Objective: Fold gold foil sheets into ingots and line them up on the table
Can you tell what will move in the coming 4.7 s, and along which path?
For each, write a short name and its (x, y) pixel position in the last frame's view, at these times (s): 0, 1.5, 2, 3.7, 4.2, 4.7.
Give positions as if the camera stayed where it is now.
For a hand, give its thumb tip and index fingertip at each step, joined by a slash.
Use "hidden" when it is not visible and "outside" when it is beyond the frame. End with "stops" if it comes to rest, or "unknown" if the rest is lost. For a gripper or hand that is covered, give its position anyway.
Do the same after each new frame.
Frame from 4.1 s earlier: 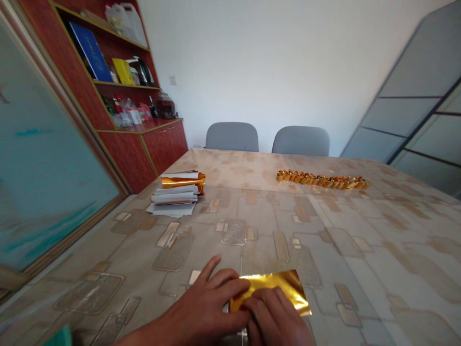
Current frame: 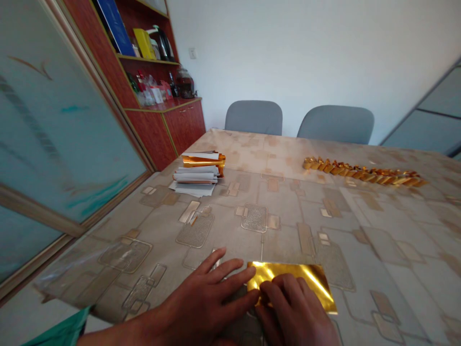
gold foil sheet: (290, 275) (313, 271) (266, 276) (282, 282) stops
left hand: outside/(261, 293) (255, 329)/(272, 296) (255, 330)/(269, 295) outside/(277, 305) outside/(267, 311) (244, 316)/(257, 314)
right hand: (264, 298)/(265, 300) (255, 257)/(255, 264) (264, 251)/(259, 259) outside/(295, 305) unknown

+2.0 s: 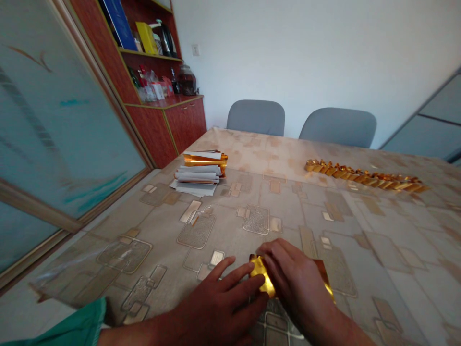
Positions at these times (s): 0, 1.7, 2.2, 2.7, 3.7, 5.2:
gold foil sheet: (268, 279) (284, 286) (286, 290) (285, 290) (287, 277) (289, 276)
left hand: (256, 334)/(271, 298) outside/(278, 309) outside/(269, 315) (245, 320)/(259, 318) (252, 288)/(252, 297) (257, 276)/(250, 269)
right hand: (266, 253)/(260, 261) outside/(297, 310) unknown

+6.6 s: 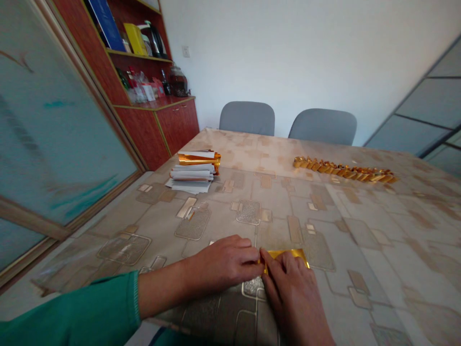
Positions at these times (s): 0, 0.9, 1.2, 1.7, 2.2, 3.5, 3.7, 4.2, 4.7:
gold foil sheet: (282, 257) (281, 265) (281, 264) (282, 264) (274, 248) (269, 242) (262, 255) (260, 253) (252, 253)
left hand: (257, 273)/(257, 271) (245, 279)/(262, 278) (246, 278)/(260, 274) (230, 260)/(243, 258) (260, 262)/(266, 257) (261, 256)/(265, 258) (248, 255)/(263, 260) (250, 265)/(255, 259) (247, 269)/(256, 255)
right hand: (264, 268)/(261, 250) (276, 308)/(264, 285) (282, 308)/(267, 287) (285, 308)/(267, 288) (267, 278)/(254, 258) (279, 268)/(268, 257) (270, 270)/(263, 276) (260, 281)/(254, 278) (258, 255)/(254, 263)

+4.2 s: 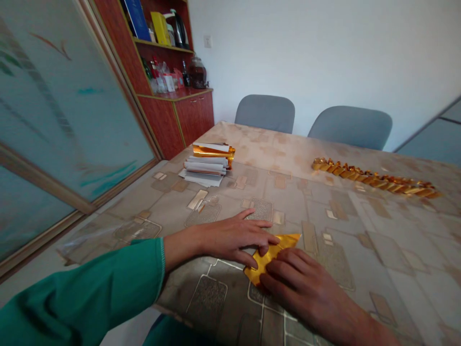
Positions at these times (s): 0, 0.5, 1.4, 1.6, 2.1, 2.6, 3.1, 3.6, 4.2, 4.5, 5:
gold foil sheet: (269, 257) (261, 256) (259, 260) (259, 259) (278, 251) (279, 250) (276, 250) (274, 250) (273, 250) (276, 251) (276, 249)
left hand: (258, 267)/(264, 262) (255, 271)/(265, 258) (258, 268)/(259, 256) (258, 267)/(258, 260) (255, 267)/(268, 271) (262, 264)/(266, 269) (244, 270)/(253, 270) (242, 276)/(251, 274) (234, 280)/(249, 276) (266, 273)/(252, 263) (260, 250)/(266, 241)
right hand: (268, 286)/(262, 283) (268, 259)/(263, 266) (265, 251)/(268, 259) (264, 249)/(267, 256) (289, 278)/(275, 268) (283, 286)/(268, 270) (288, 285)/(275, 269) (283, 290)/(273, 272) (282, 292)/(273, 279) (294, 225)/(289, 231) (283, 244)/(284, 246)

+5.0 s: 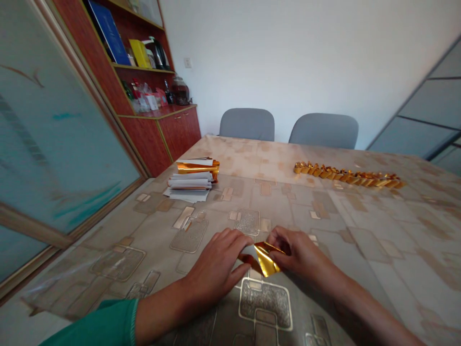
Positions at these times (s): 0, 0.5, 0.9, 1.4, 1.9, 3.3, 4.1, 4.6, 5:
gold foil sheet: (265, 258) (261, 254) (263, 267) (261, 270) (266, 267) (269, 265) (269, 266) (270, 265) (274, 264)
left hand: (249, 262)/(254, 251) (251, 251)/(255, 243) (261, 264)/(251, 269) (249, 286)/(263, 283) (253, 285)/(260, 280) (250, 290)/(269, 281) (250, 285)/(270, 278) stops
right hand: (272, 252)/(273, 254) (272, 250)/(272, 255) (269, 273)/(274, 284) (272, 285)/(266, 288) (272, 262)/(272, 266) (273, 261)/(278, 267) (277, 278)/(271, 268) (278, 278)/(273, 259) (290, 263)/(281, 259)

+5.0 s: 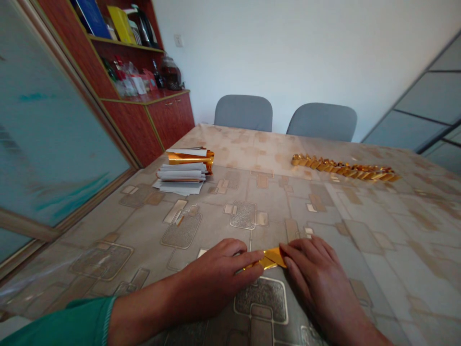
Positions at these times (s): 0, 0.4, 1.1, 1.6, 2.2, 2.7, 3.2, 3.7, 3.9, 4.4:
gold foil sheet: (270, 259) (271, 258) (271, 258) (270, 260) (269, 259) (269, 260) (270, 261) (269, 261) (267, 261) (260, 261)
left hand: (247, 277)/(268, 272) (249, 278)/(267, 271) (242, 326)/(265, 275) (245, 331)/(267, 276) (258, 335)/(272, 275) (236, 341)/(264, 279) (242, 335)/(267, 275) (236, 333)/(265, 275) (224, 320)/(259, 275) (252, 262)/(248, 251)
right hand: (286, 258)/(277, 253) (274, 259)/(280, 257) (271, 261)/(280, 252) (273, 275)/(273, 256) (285, 289)/(269, 275) (290, 294)/(270, 271) (286, 304)/(264, 274) (281, 303)/(263, 275) (281, 306)/(262, 274) (273, 260)/(269, 267)

